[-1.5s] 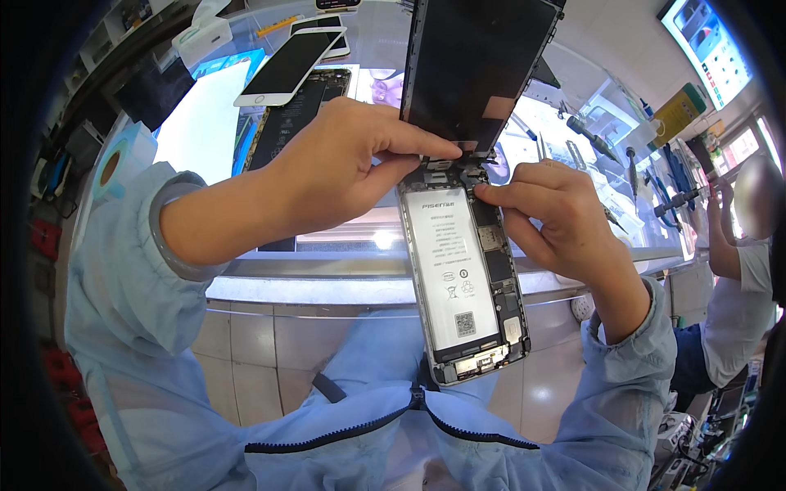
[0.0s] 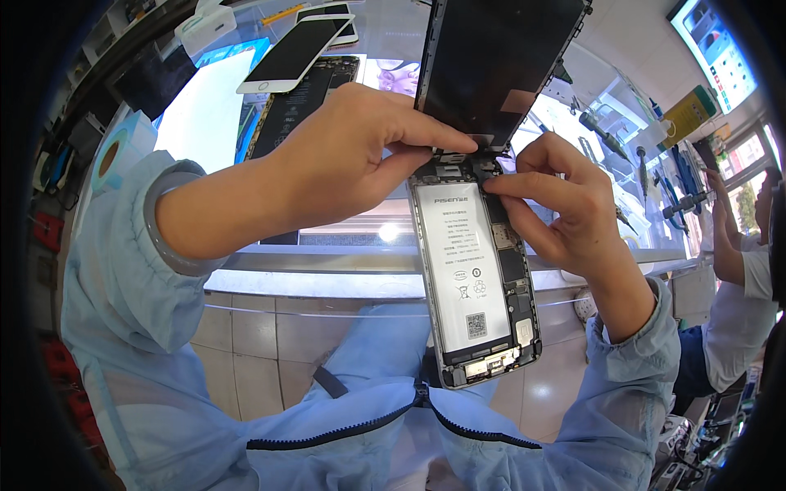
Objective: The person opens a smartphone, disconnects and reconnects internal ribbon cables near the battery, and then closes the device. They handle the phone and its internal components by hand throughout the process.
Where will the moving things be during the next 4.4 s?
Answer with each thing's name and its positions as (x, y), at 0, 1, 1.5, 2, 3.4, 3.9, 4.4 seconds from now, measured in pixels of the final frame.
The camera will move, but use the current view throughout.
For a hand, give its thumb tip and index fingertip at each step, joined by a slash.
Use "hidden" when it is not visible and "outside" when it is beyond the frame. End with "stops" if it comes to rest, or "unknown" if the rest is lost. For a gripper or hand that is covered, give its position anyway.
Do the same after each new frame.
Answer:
black-screen smartphone: (473, 252) (476, 252) (473, 251) (474, 249) (476, 241) (472, 229) (468, 227)
left hand: (412, 154)/(466, 146) (422, 179)/(473, 155) (420, 175)/(470, 153) (419, 169)/(469, 153) (415, 155)/(465, 147) (410, 142)/(460, 135) (407, 140)/(454, 129)
right hand: (508, 201)/(500, 187) (517, 209)/(499, 190) (522, 208)/(503, 186) (523, 206)/(503, 188) (518, 201)/(500, 183) (566, 211)/(554, 193) (497, 332)/(513, 250)

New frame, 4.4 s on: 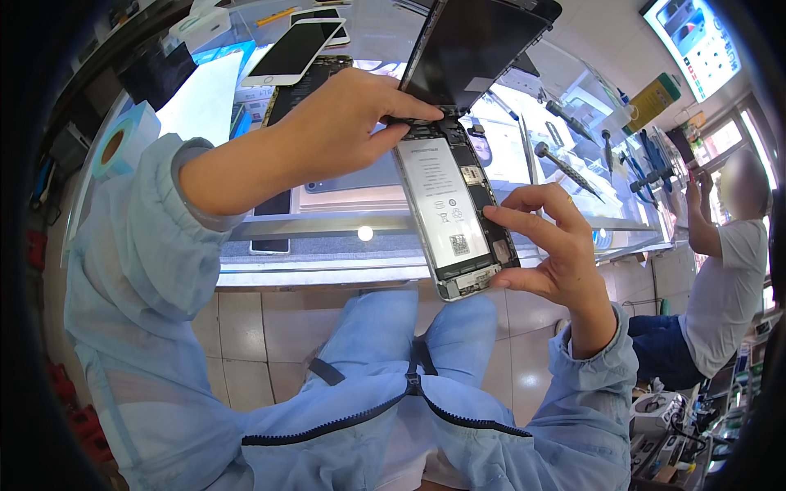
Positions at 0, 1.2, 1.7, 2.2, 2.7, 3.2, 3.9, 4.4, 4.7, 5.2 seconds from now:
black-screen smartphone: (453, 196) (450, 192) (461, 203) (459, 209) (453, 207) (474, 328) (435, 343) (424, 363) stops
left hand: (396, 127)/(437, 116) (410, 187)/(435, 124) (382, 190)/(360, 134) (406, 153)/(393, 107) (464, 116)/(427, 110) (372, 240)/(497, 219) (357, 250)/(481, 293) (354, 268)/(477, 317) (351, 267)/(468, 307) (354, 269)/(468, 307)
right hand: (486, 288)/(494, 214) (569, 104)/(597, 39) (578, 118)/(565, 93) (515, 290)/(506, 270) (424, 284)/(481, 221) (428, 386)/(492, 372) (436, 386)/(503, 331) (433, 382)/(475, 295) (430, 388)/(473, 302) (430, 385)/(475, 301)

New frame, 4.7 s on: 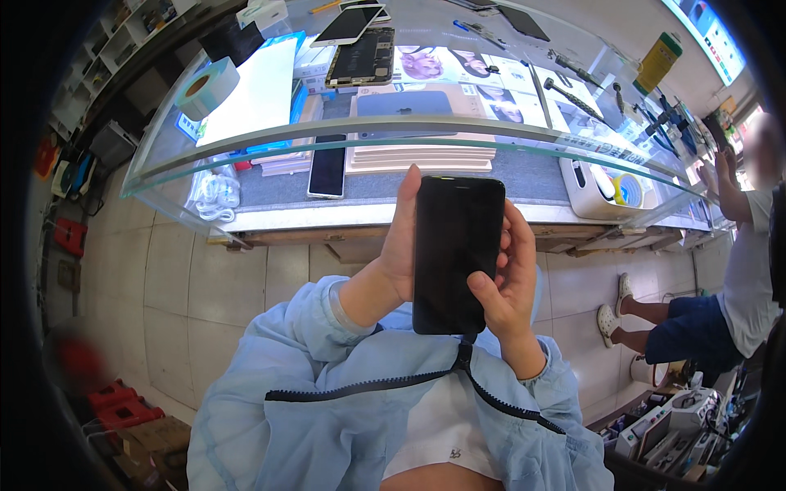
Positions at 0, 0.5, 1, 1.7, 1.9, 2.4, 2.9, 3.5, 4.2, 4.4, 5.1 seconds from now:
left hand: (397, 164)/(496, 198) (400, 165)/(496, 198) (398, 168)/(496, 201) (406, 166)/(501, 204) (403, 167)/(502, 204) (411, 162)/(502, 201) (408, 163)/(501, 202) (387, 171)/(500, 209) (376, 173)/(485, 225) (381, 167)/(490, 222) (386, 165)/(497, 211)
right hand: (464, 276)/(502, 202) (464, 275)/(504, 203) (462, 275)/(503, 205) (459, 275)/(506, 204) (459, 276)/(506, 205) (488, 270)/(510, 201) (492, 271)/(515, 202) (486, 283)/(512, 208) (464, 284)/(494, 224) (459, 285)/(498, 225) (467, 281)/(507, 229)

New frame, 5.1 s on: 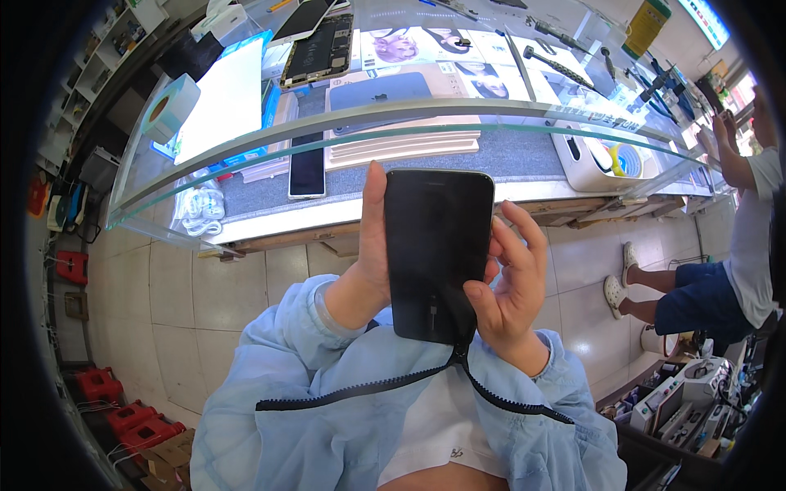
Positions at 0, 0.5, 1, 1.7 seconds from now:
black-screen smartphone: (438, 255) (446, 258) (472, 260) (397, 33)
left hand: (352, 163)/(479, 199) (360, 165)/(488, 199) (386, 148)/(517, 178) (286, 9)/outside
right hand: (452, 281)/(491, 220) (458, 286)/(499, 222) (495, 282)/(528, 209) (479, 190)/(462, 16)

